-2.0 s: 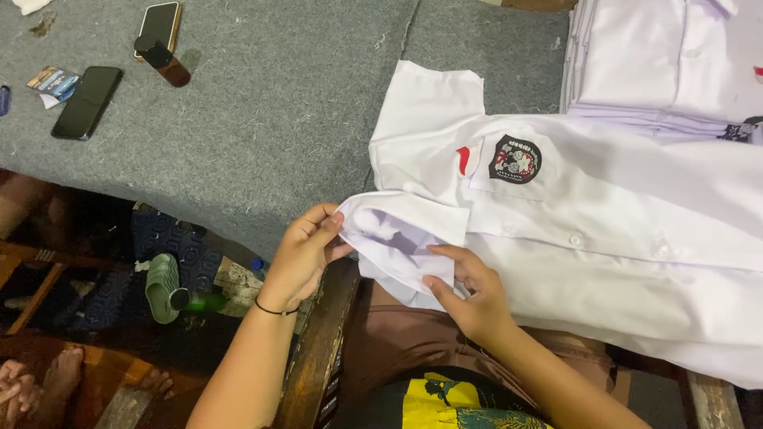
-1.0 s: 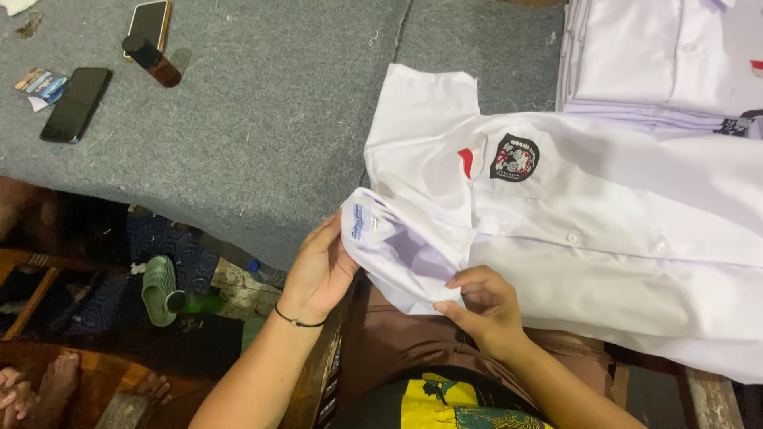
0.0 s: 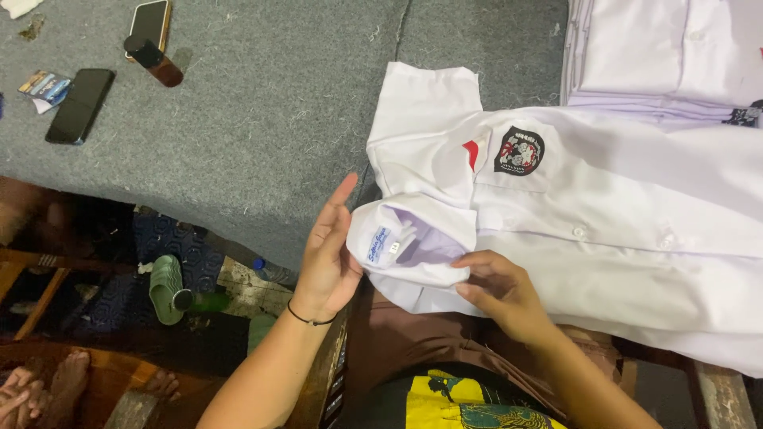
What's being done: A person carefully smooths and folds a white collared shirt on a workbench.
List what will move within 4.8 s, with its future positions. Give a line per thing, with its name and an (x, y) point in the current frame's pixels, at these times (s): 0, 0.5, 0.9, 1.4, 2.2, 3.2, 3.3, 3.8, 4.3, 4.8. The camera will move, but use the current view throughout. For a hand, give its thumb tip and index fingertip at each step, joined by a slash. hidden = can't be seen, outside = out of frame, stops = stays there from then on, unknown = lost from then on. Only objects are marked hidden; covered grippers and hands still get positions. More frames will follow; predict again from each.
white collared shirt with badge: (576, 234) (579, 237) (579, 238) (588, 236) (584, 235) (582, 237) (583, 236) (585, 238) (600, 204) (561, 252)
left hand: (343, 216)/(352, 188) (412, 287)/(392, 214) (369, 250)/(401, 210) (366, 240)/(389, 207) (381, 283)/(403, 242) (378, 245)/(375, 244) (390, 256)/(386, 244) (379, 256)/(369, 258) (349, 250)/(375, 258) (366, 242)/(322, 167)
right hand: (459, 286)/(459, 269) (429, 218)/(408, 203) (474, 203)/(446, 197) (487, 196)/(466, 179) (468, 187)/(459, 143) (440, 255)/(442, 250) (426, 259)/(428, 250) (423, 269)/(435, 268) (455, 218)/(426, 164) (468, 172)/(464, 152)

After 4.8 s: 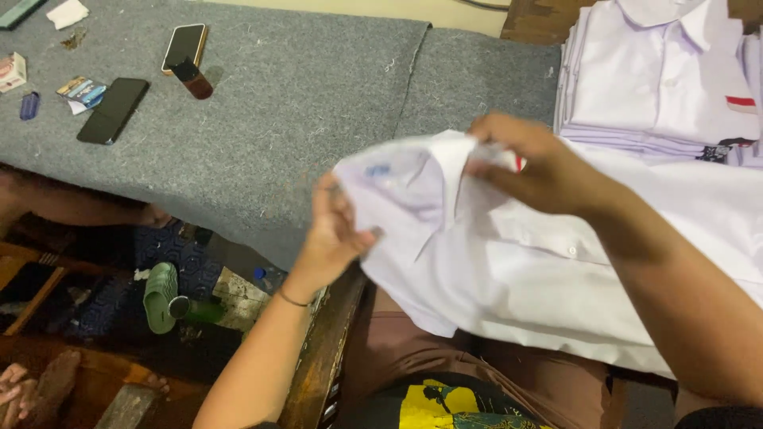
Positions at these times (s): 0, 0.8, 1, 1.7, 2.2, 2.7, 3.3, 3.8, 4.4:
white collared shirt with badge: (548, 244) (483, 247) (466, 228) outside (448, 269) (444, 255) stops
left hand: (381, 231)/(344, 166) (332, 71)/(327, 59) outside (154, 269)/(179, 231) (396, 148)/(396, 139) (477, 191)/(481, 167) (471, 202)/(467, 173) stops
right hand: (471, 175)/(468, 158) (566, 160)/(598, 125) (711, 123)/(740, 111) outside (625, 168)/(630, 180) (489, 149)/(498, 161) (477, 147)/(486, 144) (481, 150)/(480, 141) (498, 140)/(499, 142)

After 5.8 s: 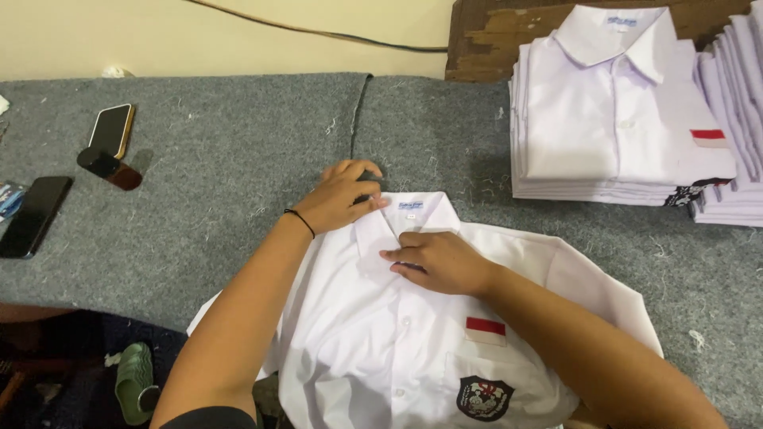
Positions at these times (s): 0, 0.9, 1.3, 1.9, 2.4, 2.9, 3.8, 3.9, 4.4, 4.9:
white collared shirt with badge: (405, 340) (405, 331) (405, 335) (403, 348) (407, 361) (412, 361) (406, 345) (406, 346) (416, 362) (413, 359)
left hand: (385, 201)/(376, 204) (423, 255)/(425, 224) (417, 256)/(421, 226) (417, 259)/(421, 226) (419, 255)/(394, 204) (385, 198)/(370, 202) (373, 187)/(354, 190) (375, 196)/(360, 183) (488, 279)/(474, 240) (491, 298)/(463, 241)
right hand: (393, 267)/(386, 258) (426, 217)/(409, 193) (426, 210)/(412, 180) (523, 264)/(518, 236) (628, 331)/(618, 326) (717, 322)/(727, 334) (683, 313)/(689, 295) (672, 317)/(699, 297) (692, 338)/(720, 302) (533, 269)/(549, 240)

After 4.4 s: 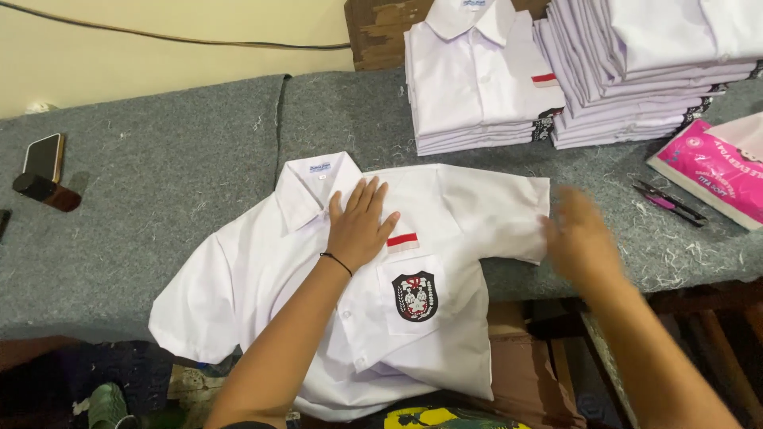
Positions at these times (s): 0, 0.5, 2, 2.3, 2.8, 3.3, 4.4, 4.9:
left hand: (398, 213)/(385, 187) (398, 224)/(374, 188) (402, 219)/(379, 188) (402, 220)/(379, 188) (436, 215)/(414, 186) (499, 299)/(511, 275) (467, 306)/(468, 259) (347, 232)/(352, 208)
right hand: (545, 222)/(560, 192) (433, 200)/(438, 173) (508, 227)/(520, 188) (506, 203)/(520, 167) (528, 220)/(540, 188) (529, 218)/(537, 183) (474, 191)/(467, 155) (501, 186)/(495, 170)

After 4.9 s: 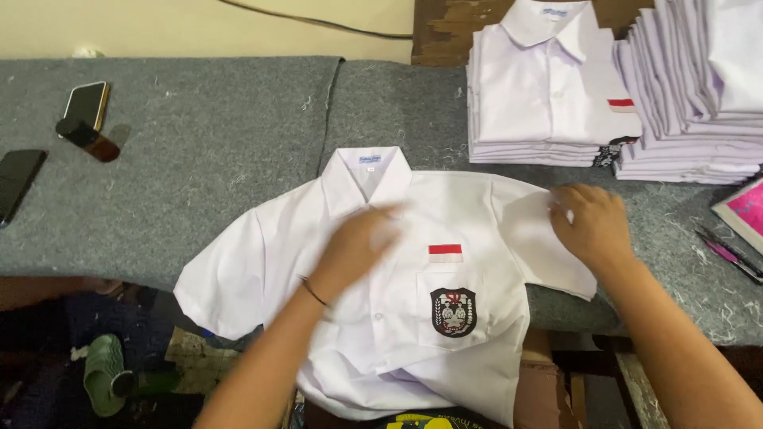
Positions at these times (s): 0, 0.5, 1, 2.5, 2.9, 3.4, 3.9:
white collared shirt with badge: (379, 290) (380, 288) (419, 276) stops
left hand: (397, 232)/(404, 208) (300, 196)/(290, 195) (317, 172)/(309, 171) (371, 228)/(367, 192) (283, 164)/(267, 139) (278, 190)/(260, 169) (228, 240)/(213, 241)
right hand: (558, 209)/(553, 191) (588, 198)/(588, 199) (643, 182)/(645, 179) (398, 204)/(393, 184) stops

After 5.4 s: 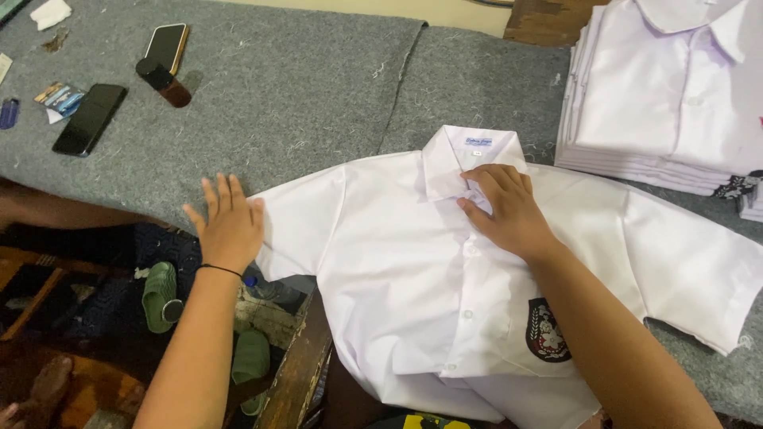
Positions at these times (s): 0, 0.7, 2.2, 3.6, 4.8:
white collared shirt with badge: (467, 286) (472, 284) (471, 245) (479, 238) (476, 245)
left hand: (259, 203)/(235, 181) (469, 184)/(462, 153) (485, 102)/(483, 96) (466, 177)/(471, 172) (483, 177)/(469, 170)
right hand: (464, 202)/(464, 181) (488, 181)/(503, 153) (515, 144)/(527, 117) (488, 177)/(482, 176) (494, 169)/(495, 174)

